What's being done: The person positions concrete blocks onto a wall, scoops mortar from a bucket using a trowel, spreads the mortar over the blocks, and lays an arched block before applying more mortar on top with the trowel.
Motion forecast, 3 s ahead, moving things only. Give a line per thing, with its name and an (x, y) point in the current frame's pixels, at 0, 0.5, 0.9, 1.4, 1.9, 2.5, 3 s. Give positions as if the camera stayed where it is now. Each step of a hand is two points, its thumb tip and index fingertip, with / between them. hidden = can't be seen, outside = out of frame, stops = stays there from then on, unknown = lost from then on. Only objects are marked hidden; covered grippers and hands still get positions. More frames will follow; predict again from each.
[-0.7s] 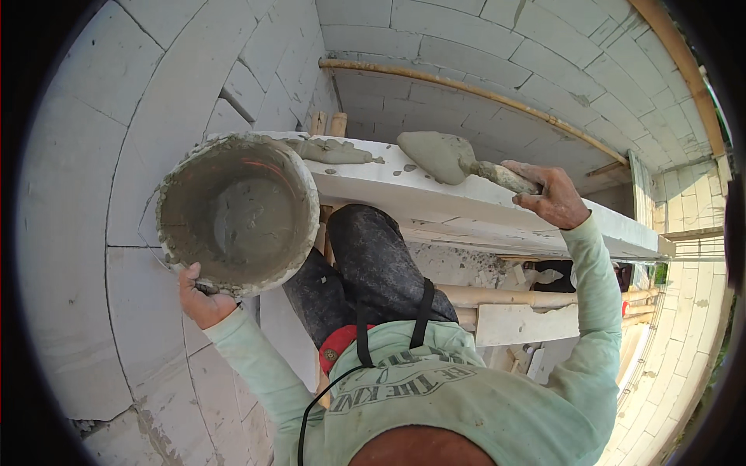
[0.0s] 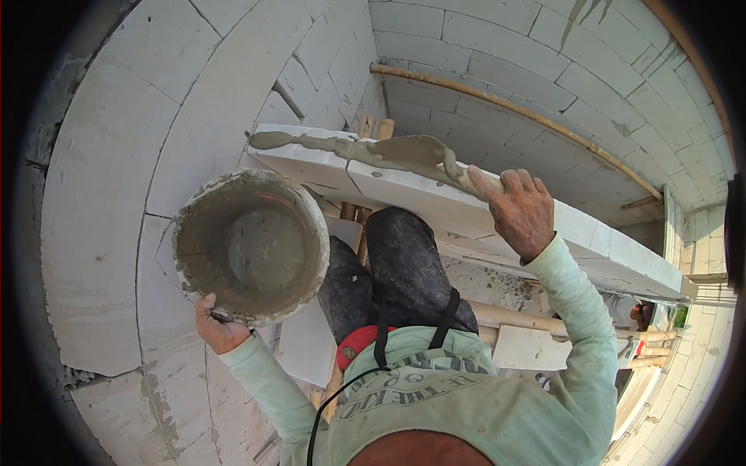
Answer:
pointed masonry trowel: (441, 161) (492, 183) (523, 192) (434, 189) (507, 230) (522, 224) (485, 209)
right hand: (500, 195)/(474, 167) (546, 227)/(528, 193) (566, 251)/(559, 212) (475, 231)/(465, 187) (540, 285)/(545, 245) (549, 283)/(558, 242) (518, 266)/(524, 224)

